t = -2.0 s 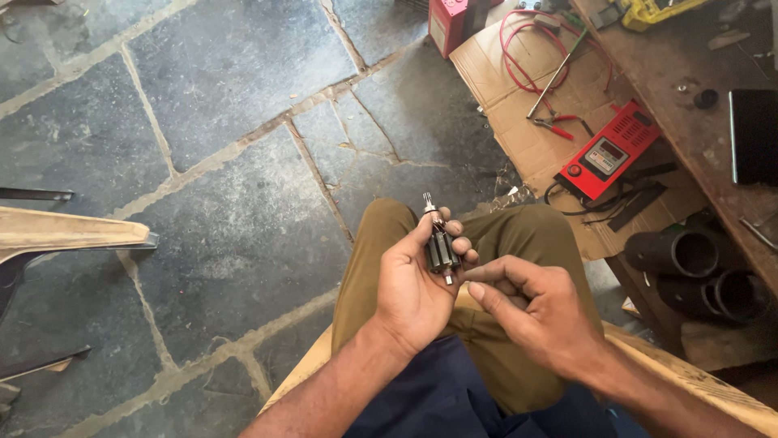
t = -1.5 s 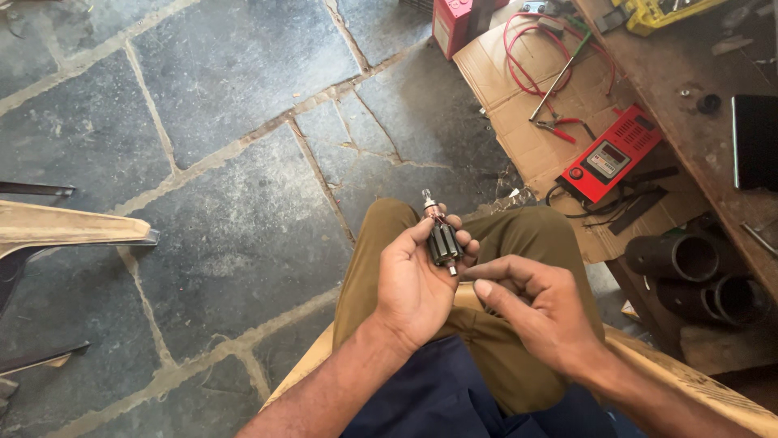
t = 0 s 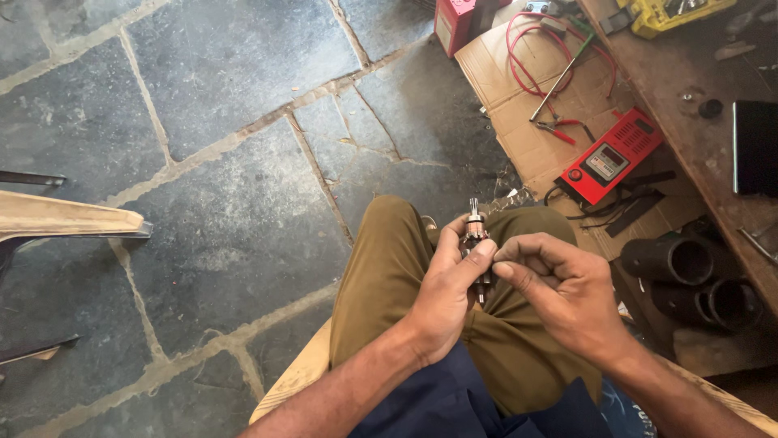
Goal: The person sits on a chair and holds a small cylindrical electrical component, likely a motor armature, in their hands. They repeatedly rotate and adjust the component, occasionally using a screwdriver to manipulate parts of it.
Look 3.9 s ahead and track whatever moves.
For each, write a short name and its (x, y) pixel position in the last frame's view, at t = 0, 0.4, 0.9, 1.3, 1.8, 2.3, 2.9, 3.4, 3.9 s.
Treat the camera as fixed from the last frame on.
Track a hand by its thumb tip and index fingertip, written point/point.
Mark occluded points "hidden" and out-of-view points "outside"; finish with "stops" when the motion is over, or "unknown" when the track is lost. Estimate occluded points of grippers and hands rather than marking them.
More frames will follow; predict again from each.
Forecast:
motor armature: (478, 252) (487, 263) (495, 269) (490, 267) (464, 266) (460, 269) (443, 253) (456, 258) (472, 266)
left hand: (484, 243)/(486, 220) (466, 231)/(499, 226) (484, 241)/(510, 229) (479, 239)/(505, 224) (451, 222)/(488, 229) (448, 225)/(483, 229) (422, 213)/(446, 213) (445, 213)/(457, 216) (460, 216)/(479, 224)
right hand: (505, 272)/(501, 254) (511, 265)/(510, 248) (520, 242)/(522, 230) (520, 240)/(519, 230) (500, 266)/(498, 248) (487, 292)/(486, 270) (466, 310)/(464, 294) (477, 308)/(469, 295) (498, 290)/(492, 275)

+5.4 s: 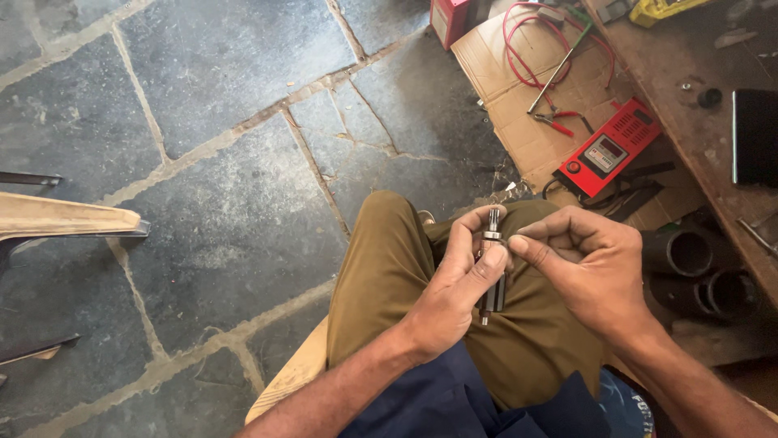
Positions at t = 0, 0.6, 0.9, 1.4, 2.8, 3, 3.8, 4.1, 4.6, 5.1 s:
motor armature: (492, 280) (460, 263) (461, 262) (440, 253) (442, 252) (447, 253) (470, 267) (474, 272) (488, 281) (487, 284)
left hand: (494, 251)/(500, 218) (451, 225)/(484, 206) (449, 224)/(481, 206) (429, 212)/(458, 205) (424, 214)/(437, 208) (433, 214)/(441, 205) (472, 229)/(473, 217) (455, 224)/(480, 221) (479, 235)/(496, 226) (488, 242)/(506, 234)
right hand: (522, 242)/(525, 236) (498, 258)/(495, 241) (497, 271)/(487, 250) (477, 299)/(465, 277) (474, 303)/(466, 283) (475, 299)/(469, 283) (489, 284)/(487, 269) (494, 266)/(497, 252) (511, 253)/(515, 244) (516, 248)/(516, 237)

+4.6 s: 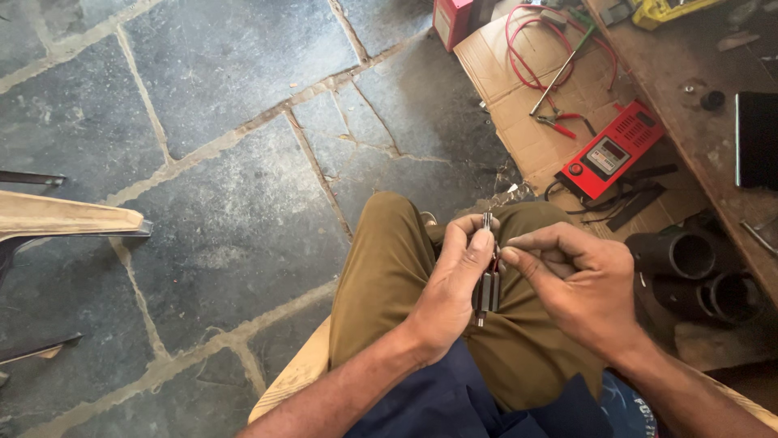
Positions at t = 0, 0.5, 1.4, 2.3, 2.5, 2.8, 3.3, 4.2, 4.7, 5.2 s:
motor armature: (487, 281) (487, 284) (464, 263) (441, 245) (437, 240) (433, 234) (438, 239) (466, 256) (482, 269) (485, 274)
left hand: (479, 235)/(495, 226) (488, 242)/(506, 234) (450, 212)/(483, 208) (412, 203)/(439, 195) (405, 201)/(425, 194) (396, 197)/(413, 193) (405, 202)/(417, 193) (459, 216)/(456, 200) (479, 230)/(491, 213) (483, 238)/(493, 222)
right hand: (511, 253)/(515, 244) (516, 248)/(516, 238) (502, 262)/(493, 245) (474, 279)/(471, 266) (473, 282)/(468, 272) (479, 275)/(466, 261) (483, 294)/(468, 267) (517, 282)/(493, 264) (514, 241)/(518, 229) (500, 254)/(511, 243)

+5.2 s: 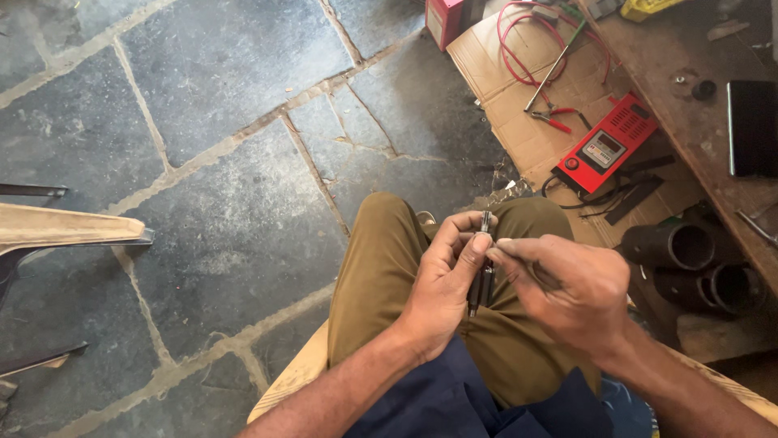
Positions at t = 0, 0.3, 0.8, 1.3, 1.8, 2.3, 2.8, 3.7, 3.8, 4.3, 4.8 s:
motor armature: (481, 275) (481, 277) (481, 271) (483, 268) (480, 270) (469, 273) (463, 268) (461, 265) (458, 262) (445, 252) (435, 250)
left hand: (479, 238)/(489, 222) (473, 235)/(491, 226) (487, 253)/(490, 219) (481, 256)/(496, 217) (479, 255)/(500, 220) (457, 252)/(494, 222) (451, 249)/(477, 216) (450, 247)/(480, 209) (447, 244)/(475, 210) (428, 230)/(455, 195) (417, 228)/(449, 194)
right hand: (496, 255)/(507, 244) (494, 255)/(506, 245) (510, 243)/(516, 231) (513, 243)/(519, 233) (510, 247)/(512, 237) (506, 255)/(493, 236) (501, 270)/(485, 249) (497, 266)/(493, 247) (490, 272)/(484, 247) (478, 281)/(474, 260) (474, 301)/(463, 277)

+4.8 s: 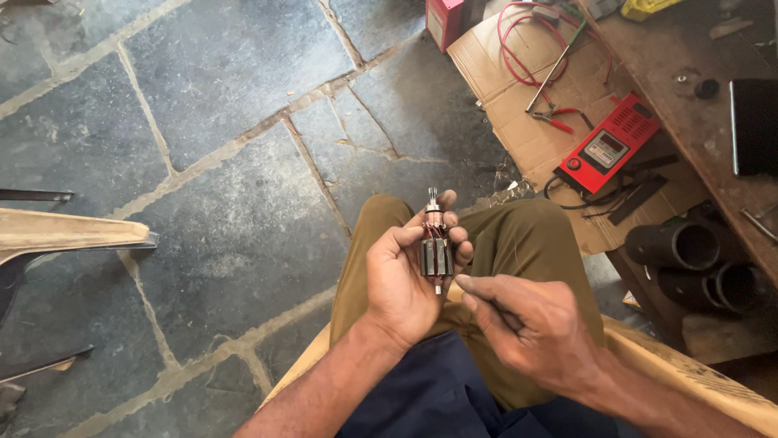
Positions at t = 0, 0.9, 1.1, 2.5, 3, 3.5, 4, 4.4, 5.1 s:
motor armature: (435, 251) (432, 249) (437, 251) (443, 251) (442, 246) (460, 247) (478, 261) (482, 265) (490, 259)
left hand: (417, 228)/(449, 195) (414, 227)/(450, 192) (420, 228)/(451, 193) (428, 228)/(450, 190) (428, 220)/(450, 197) (452, 219)/(463, 198) (474, 230)/(491, 206) (477, 235)/(498, 221) (482, 239)/(498, 205)
right hand: (475, 302)/(463, 278) (483, 293)/(475, 271) (475, 300)/(470, 280) (475, 300)/(468, 284) (474, 296)/(468, 285) (485, 288)/(476, 275) (507, 260)/(509, 243) (505, 253)/(504, 240) (516, 240)/(523, 228)

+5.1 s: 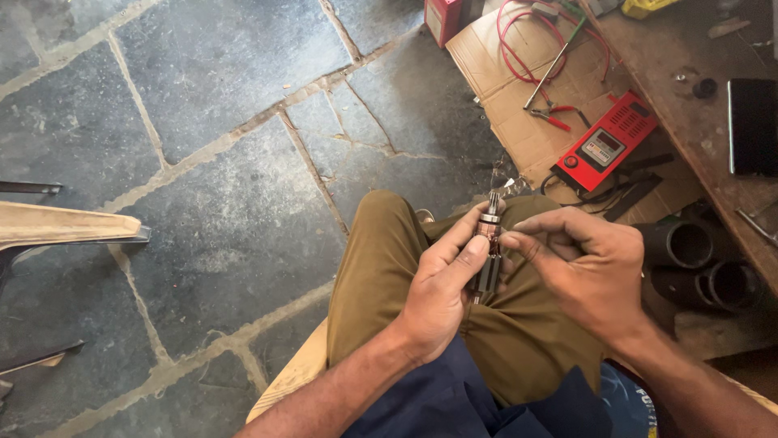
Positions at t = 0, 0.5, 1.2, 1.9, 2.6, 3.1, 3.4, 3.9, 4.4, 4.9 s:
motor armature: (489, 258) (486, 255) (484, 259) (479, 259) (463, 259) (475, 259) (471, 274) (475, 292) (476, 297) (497, 425)
left hand: (480, 238)/(497, 203) (495, 273)/(503, 214) (503, 288)/(505, 217) (497, 286)/(494, 221) (479, 266)/(479, 225) (488, 272)/(488, 225) (479, 290)/(494, 248) (464, 283)/(505, 263) (472, 305)/(500, 264) outside/(538, 367)
right hand: (514, 239)/(521, 227) (523, 231)/(530, 219) (516, 234)/(525, 224) (509, 246)/(518, 246) (492, 260)/(506, 262) (514, 265)/(528, 259) (511, 286)/(515, 260) (518, 281)/(521, 258) (514, 294)/(525, 278) (543, 425)/(571, 420)

